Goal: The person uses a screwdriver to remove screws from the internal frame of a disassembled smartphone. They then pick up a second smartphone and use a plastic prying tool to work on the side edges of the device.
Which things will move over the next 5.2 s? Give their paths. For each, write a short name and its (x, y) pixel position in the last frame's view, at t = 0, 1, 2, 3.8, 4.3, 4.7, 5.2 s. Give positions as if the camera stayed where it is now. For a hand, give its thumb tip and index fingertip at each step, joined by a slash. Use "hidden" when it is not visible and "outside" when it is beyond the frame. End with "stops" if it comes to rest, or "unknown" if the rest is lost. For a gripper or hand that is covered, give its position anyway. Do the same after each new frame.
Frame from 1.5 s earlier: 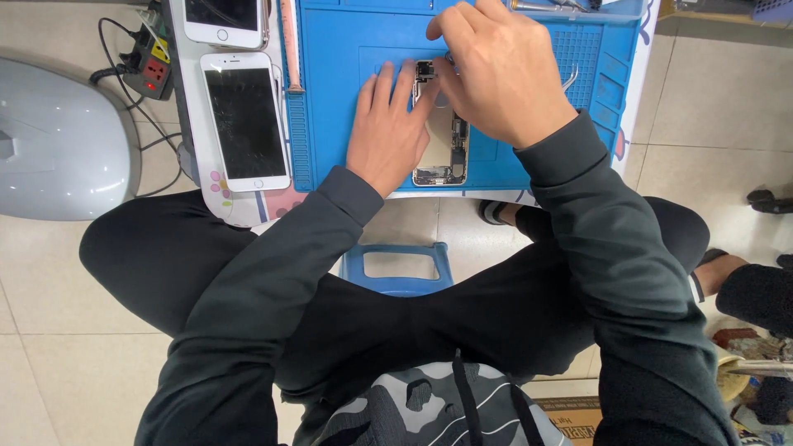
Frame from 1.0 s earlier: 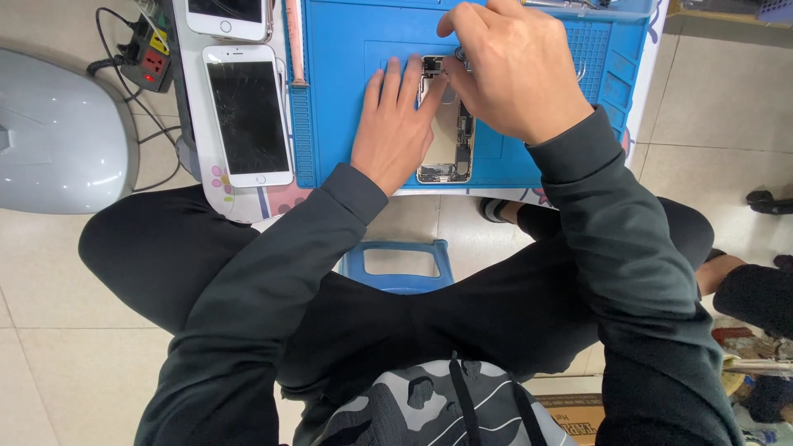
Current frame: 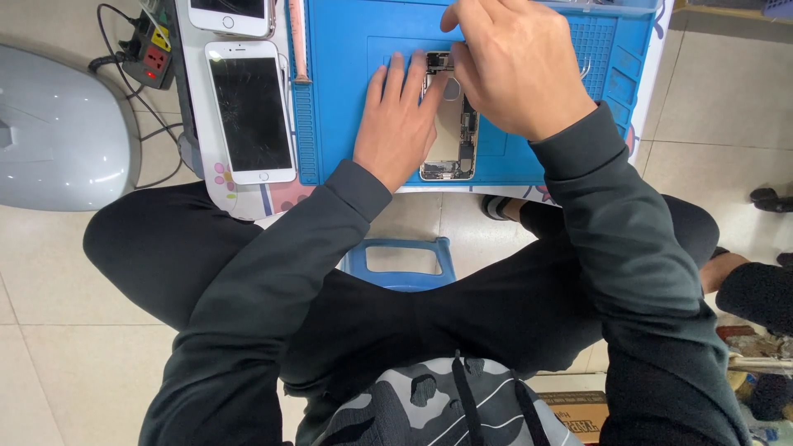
right hand: (463, 36)/(459, 29) (450, 49)/(464, 39) (457, 47)/(454, 33) unknown

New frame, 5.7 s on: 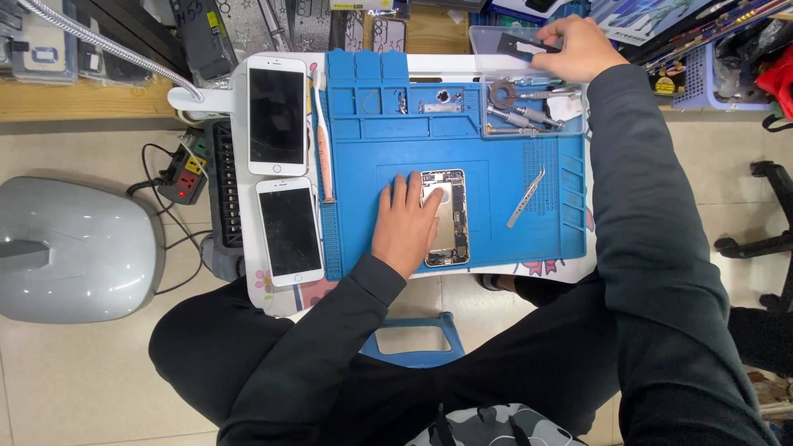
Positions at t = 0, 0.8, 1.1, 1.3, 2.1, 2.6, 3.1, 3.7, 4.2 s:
black phone battery with white label: (528, 48) (564, 27) (515, 184) (459, 220) (446, 215) (444, 217) stops
left hand: (438, 218)/(437, 191) (440, 221)/(437, 187) (453, 213)/(438, 176) (446, 216)/(437, 185) (434, 220)/(431, 194) (433, 218)/(433, 197) (438, 224)/(441, 207) (431, 234)/(431, 211) (330, 244)/(245, 218)
right hand: (534, 59)/(539, 32) (574, 37)/(579, 25) (523, 201)/(537, 163) (468, 236)/(474, 207) (459, 223)/(464, 209) (457, 220)/(463, 206) (457, 224)/(458, 212) (469, 223)/(475, 211) (420, 253)/(471, 201)

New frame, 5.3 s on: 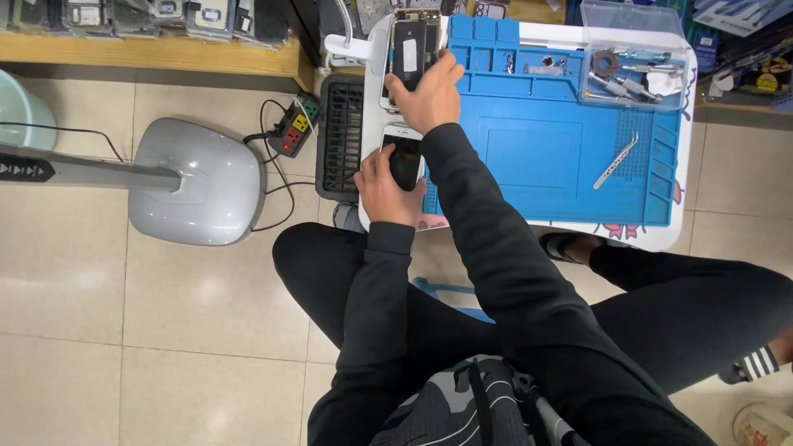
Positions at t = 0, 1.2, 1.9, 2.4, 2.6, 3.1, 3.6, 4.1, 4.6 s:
white smartphone with cracked screen: (401, 164) (551, 155) (540, 159) (555, 166) (555, 172) (553, 177) (590, 157) (561, 146) (571, 152)
curved metal tweezers: (616, 162) (633, 158) (645, 159) (645, 159) (645, 159) (645, 159) (638, 152) (631, 146) (647, 173)
left hand: (419, 180)/(392, 150) (547, 183)/(547, 142) (532, 222)/(522, 186) (537, 229)/(527, 189) (561, 241)/(540, 201) (553, 213)/(556, 198) (584, 188)/(622, 135) (573, 172)/(568, 128) (583, 176)/(570, 139)
right hand: (385, 78)/(438, 56) (628, 152)/(635, 154) (562, 155)/(570, 132) (536, 218)/(561, 169) (538, 214)/(558, 176) (539, 222)/(573, 173) (600, 184)/(630, 129) (626, 159)/(636, 151) (637, 175)/(652, 163)

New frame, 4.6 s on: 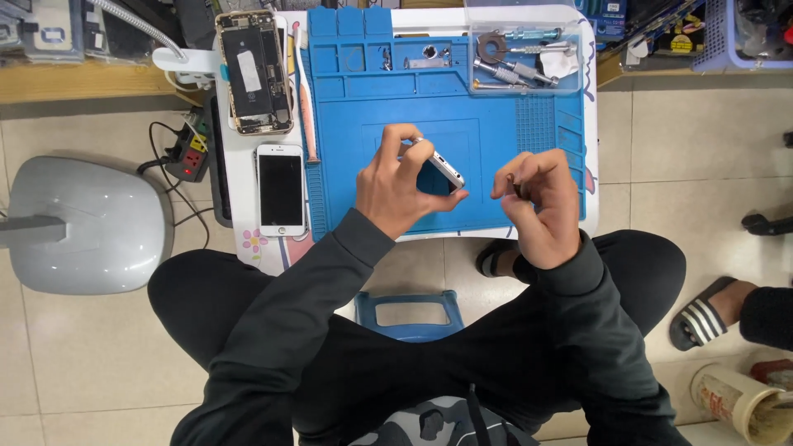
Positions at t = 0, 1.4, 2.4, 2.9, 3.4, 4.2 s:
white smartphone with cracked screen: (437, 167) (439, 154) (439, 147) (443, 165) (439, 159) (439, 153)
curved metal tweezers: (514, 187) (504, 174) (486, 188) hidden hidden (473, 192)
left hand: (460, 191)/(427, 155) (457, 170)/(434, 144) (460, 164)/(438, 141) (460, 172)/(442, 158) (458, 159)/(423, 144) (453, 159)/(428, 138)
right hand: (504, 191)/(515, 176) (472, 165)/(452, 145) (473, 164)/(451, 146) (474, 182)/(454, 164) (472, 168)/(449, 159) (467, 167)/(442, 150)

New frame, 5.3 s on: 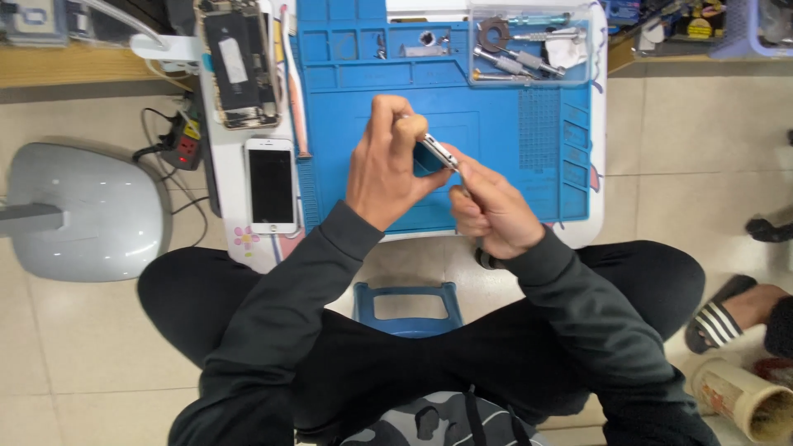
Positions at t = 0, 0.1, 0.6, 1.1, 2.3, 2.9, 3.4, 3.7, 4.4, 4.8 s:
white smartphone with cracked screen: (434, 152) (438, 150) (456, 172) (466, 183) (463, 181) (441, 148) (434, 150) (424, 137) (397, 128) (399, 120)
curved metal tweezers: (468, 192) (477, 192) hidden hidden hidden hidden (472, 182) (471, 153) (447, 139) (444, 137)
left hand: (453, 157)/(423, 135) (455, 156)/(425, 133) (470, 179)/(474, 174) (484, 185)/(489, 195) (481, 186)/(486, 190) (460, 159)/(428, 130) (452, 149)/(415, 133) (454, 145)/(406, 125) (414, 129)/(377, 126) (416, 120)/(382, 120)
right hand: (465, 164)/(440, 144) (470, 162)/(447, 144) (487, 172)/(466, 155) (493, 183)/(473, 171) (486, 178)/(475, 180) (470, 159)/(450, 149) (460, 158)/(435, 141) (472, 145)/(449, 132) (450, 143)/(429, 129) (450, 142)/(430, 127)

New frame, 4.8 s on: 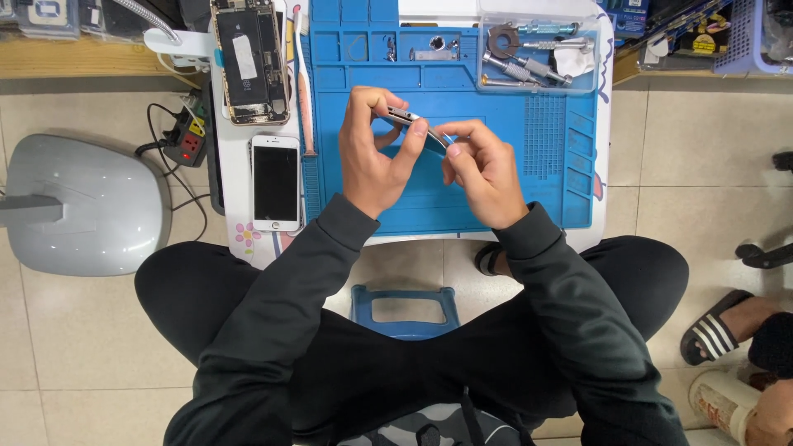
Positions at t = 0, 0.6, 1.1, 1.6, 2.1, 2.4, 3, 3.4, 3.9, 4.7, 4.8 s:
white smartphone with cracked screen: (405, 121) (408, 116) (408, 124) (415, 124) (423, 123) (425, 124) (428, 127) (431, 132) (434, 127) (424, 122) (423, 122)
curved metal tweezers: (449, 140) (449, 134) (445, 142) (446, 139) (452, 136) (452, 134) (458, 135) (460, 140) (477, 174) (460, 136) (458, 136)
left hand: (422, 121)/(387, 121) (422, 115)/(391, 120) (422, 119)/(402, 123) (422, 119)/(400, 127) (433, 119)/(414, 125) (436, 122)/(418, 127) (440, 123)/(420, 127) (448, 132)/(427, 131) (447, 134)/(423, 128) (436, 122)/(411, 116) (436, 123)/(409, 119)
right hand: (455, 145)/(435, 130) (447, 143)/(437, 128) (447, 151)/(443, 131) (447, 144)/(450, 159) (451, 141)/(448, 147) (452, 141)/(448, 149) (454, 142)/(452, 147) (458, 143)/(471, 151) (458, 135)/(458, 146) stops

